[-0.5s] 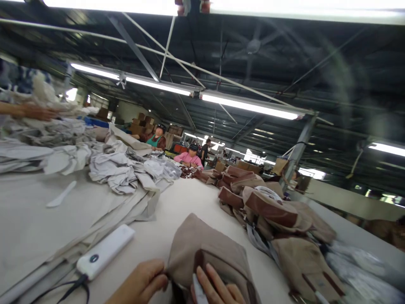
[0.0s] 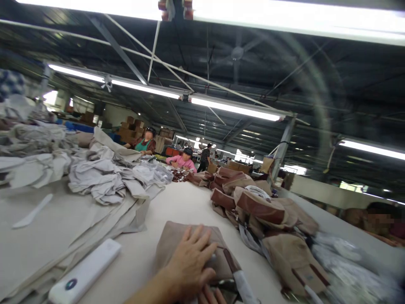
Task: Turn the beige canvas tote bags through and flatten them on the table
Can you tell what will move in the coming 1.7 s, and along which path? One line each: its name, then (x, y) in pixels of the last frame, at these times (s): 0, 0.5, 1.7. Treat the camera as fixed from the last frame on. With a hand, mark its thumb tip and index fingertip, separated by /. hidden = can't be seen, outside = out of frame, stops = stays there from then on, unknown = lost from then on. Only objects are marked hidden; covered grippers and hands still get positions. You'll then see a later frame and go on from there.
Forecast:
beige canvas tote bag with brown trim: (197, 263) (191, 254) (193, 255)
left hand: (214, 279)/(217, 244) (192, 267)/(193, 242) (193, 237)/(192, 223)

